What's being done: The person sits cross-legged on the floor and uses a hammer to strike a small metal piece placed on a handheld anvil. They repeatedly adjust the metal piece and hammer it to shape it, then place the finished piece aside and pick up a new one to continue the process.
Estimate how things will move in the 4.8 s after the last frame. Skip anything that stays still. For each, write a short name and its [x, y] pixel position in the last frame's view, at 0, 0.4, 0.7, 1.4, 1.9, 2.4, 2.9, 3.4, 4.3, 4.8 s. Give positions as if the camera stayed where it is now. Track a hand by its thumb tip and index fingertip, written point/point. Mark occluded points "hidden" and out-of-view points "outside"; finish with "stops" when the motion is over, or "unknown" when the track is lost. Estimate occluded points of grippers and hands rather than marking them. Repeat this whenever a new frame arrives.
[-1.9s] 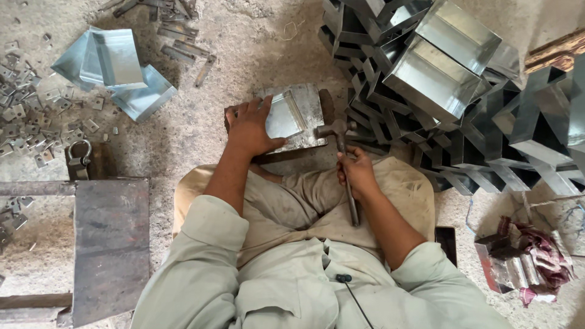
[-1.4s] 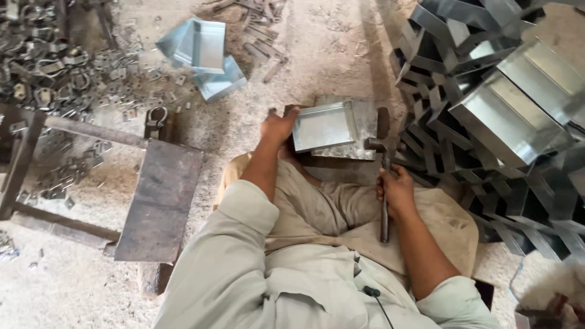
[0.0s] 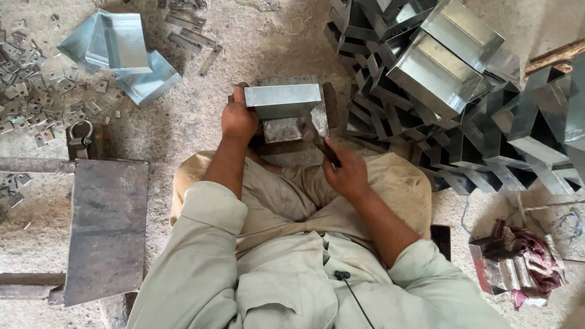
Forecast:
hammer: [322, 146] [318, 136] [319, 135] [316, 151] [322, 143] [324, 133] [322, 134] [322, 134] [336, 122] [417, 113]
folded sheet-metal tray: [283, 101] [282, 102] [283, 103] [263, 102] [265, 101] [145, 37] [186, 16] stops
folded sheet-metal tray: [436, 76] [436, 76] [436, 76] [436, 76] [436, 76] [436, 76] [436, 76] [417, 96] [270, 96] [289, 116]
left hand: [248, 109]/[245, 83] [247, 110]/[244, 84] [249, 110]/[247, 86] [241, 102]/[226, 90] [243, 105]/[234, 91] [213, 83]/[190, 79] [253, 97]/[246, 88] [255, 99]/[256, 97] [255, 92]/[255, 75] [300, 109]/[302, 101]
right hand: [326, 157]/[327, 138] [328, 142]/[329, 128] [324, 139]/[324, 126] [325, 158]/[326, 146] [331, 151]/[334, 142] [325, 141]/[336, 123] [349, 128]/[362, 113] [420, 124]/[413, 114] [339, 140]/[341, 130] [398, 123]/[405, 112]

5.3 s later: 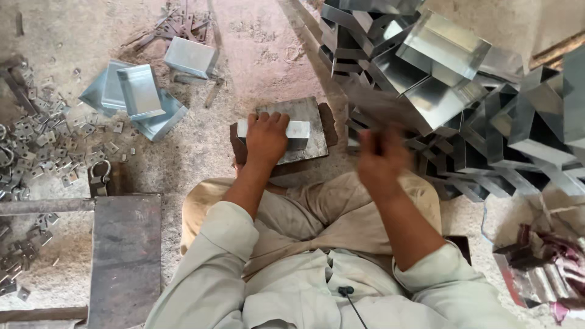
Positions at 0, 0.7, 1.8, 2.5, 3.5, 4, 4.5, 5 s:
hammer: [381, 126] [338, 130] [337, 148] [335, 127] [527, 157] [343, 143] [356, 160] [353, 161]
folded sheet-metal tray: [274, 133] [274, 134] [279, 137] [289, 134] [289, 113] [290, 115] [286, 134] [277, 140]
left hand: [282, 126]/[284, 123] [280, 129]/[283, 126] [293, 139]/[276, 114] [288, 165]/[282, 113] [303, 146]/[267, 95] [303, 146]/[269, 96] [291, 163]/[276, 117] [258, 141]/[246, 133]
right hand: [367, 134]/[368, 127] [340, 141]/[343, 118] [337, 159]/[341, 140] [333, 136]/[336, 114] [464, 156]/[500, 150] [343, 155]/[352, 138] [351, 164]/[354, 159] [348, 162]/[352, 157]

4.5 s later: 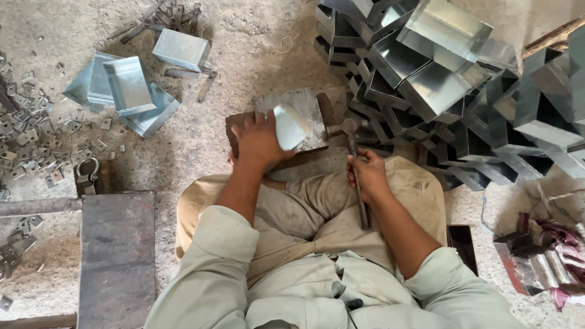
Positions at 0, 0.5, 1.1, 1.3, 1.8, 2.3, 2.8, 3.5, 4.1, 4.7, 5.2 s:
hammer: [355, 154] [351, 154] [394, 122] [401, 113] [405, 97] [316, 86] [305, 92] [358, 93] [460, 88] [386, 91] [359, 126]
folded sheet-metal tray: [283, 128] [274, 134] [272, 128] [275, 125] [308, 118] [314, 112] [312, 113] [306, 117] [288, 119] [278, 120] [278, 120]
left hand: [289, 158]/[273, 110] [255, 136]/[242, 128] [278, 121]/[283, 115] [281, 121]/[287, 114] [284, 122]/[281, 106] [294, 113]/[289, 100] [295, 113]/[290, 103] [286, 110]/[281, 104] [270, 110]/[266, 97] [264, 112]/[261, 101] [264, 115]/[259, 106]
right hand: [349, 158]/[352, 152] [346, 156]/[350, 151] [385, 142]/[407, 119] [381, 131]/[399, 115] [395, 118]/[415, 90] [337, 106]/[339, 86] [320, 107]/[315, 83] [359, 118]/[370, 87] [448, 114]/[472, 84] [380, 123]/[397, 93] [355, 141]/[363, 118]

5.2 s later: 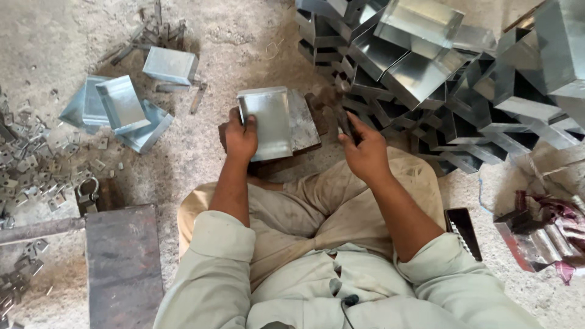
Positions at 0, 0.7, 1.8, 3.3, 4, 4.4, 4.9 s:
hammer: [343, 121] [308, 121] [332, 131] [340, 115] [326, 154] [323, 149] [329, 117]
folded sheet-metal tray: [266, 123] [271, 135] [269, 119] [270, 117] [263, 116] [263, 120] [247, 114]
left hand: [252, 119]/[246, 111] [261, 124]/[252, 119] [251, 116]/[248, 109] [254, 119]/[245, 108] [254, 114]/[244, 108] [256, 110]/[247, 106] [236, 117]/[229, 111]
right hand: [340, 136]/[346, 113] [315, 128]/[317, 112] [331, 146]/[335, 127] [339, 133]/[337, 107] [325, 162]/[324, 143] [324, 157]/[325, 139] [334, 137]/[339, 117]

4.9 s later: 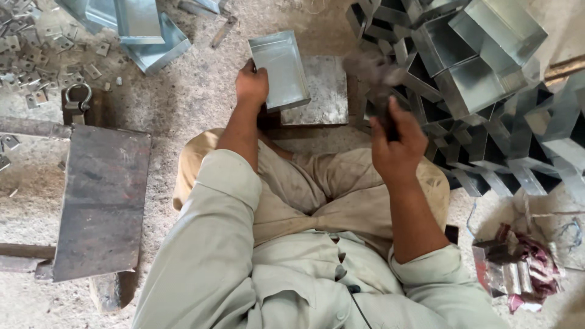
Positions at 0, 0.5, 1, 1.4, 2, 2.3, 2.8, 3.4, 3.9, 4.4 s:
hammer: [382, 101] [353, 85] [357, 122] [350, 123] [356, 126] [358, 131] [358, 131] [359, 144] [389, 104] [369, 104]
folded sheet-metal tray: [279, 71] [280, 68] [283, 75] [288, 84] [103, 2] outside stops
folded sheet-metal tray: [500, 30] [500, 30] [500, 30] [500, 30] [500, 30] [500, 30] [481, 40] [306, 115] [290, 98] [293, 98]
left hand: [261, 71]/[254, 62] [262, 70]/[259, 61] [270, 72]/[244, 52] [269, 67]/[250, 51] [254, 53]/[247, 44] [268, 67]/[262, 55] [278, 72]/[274, 63] [293, 108]/[292, 93] [291, 93]/[300, 85] [295, 90]/[305, 84]
right hand: [371, 123]/[386, 104] [349, 113]/[359, 93] [349, 135]/[350, 130] [345, 139]/[352, 123] [359, 129]/[367, 113] [463, 78]/[481, 62] [466, 68]/[471, 57] [347, 121]/[366, 91] [375, 117]/[397, 95] [369, 124]/[379, 96]

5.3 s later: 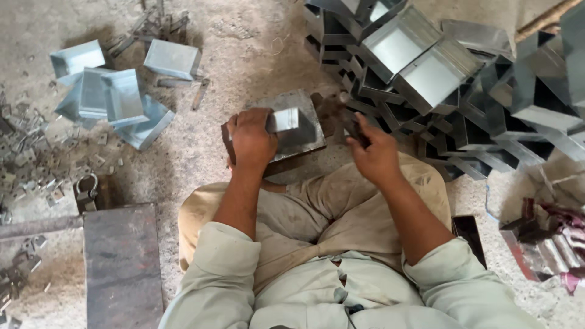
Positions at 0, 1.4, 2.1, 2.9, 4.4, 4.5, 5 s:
hammer: [352, 126] [379, 75] [335, 141] [326, 103] [343, 137] [345, 137] [469, 80]
folded sheet-metal tray: [274, 128] [270, 121] [268, 132] [268, 131] [283, 139] [282, 136] [280, 132]
left hand: [265, 132]/[269, 113] [255, 114]/[250, 100] [256, 128]/[240, 105] [256, 128]/[246, 107] [265, 137]/[254, 121] [258, 128]/[261, 121] [270, 126]/[282, 111]
right hand: [349, 140]/[357, 114] [369, 105]/[378, 86] [335, 153]/[340, 134] [324, 119]/[328, 97] [338, 141]/[337, 132] [340, 142]/[339, 132] [430, 107]/[459, 82]

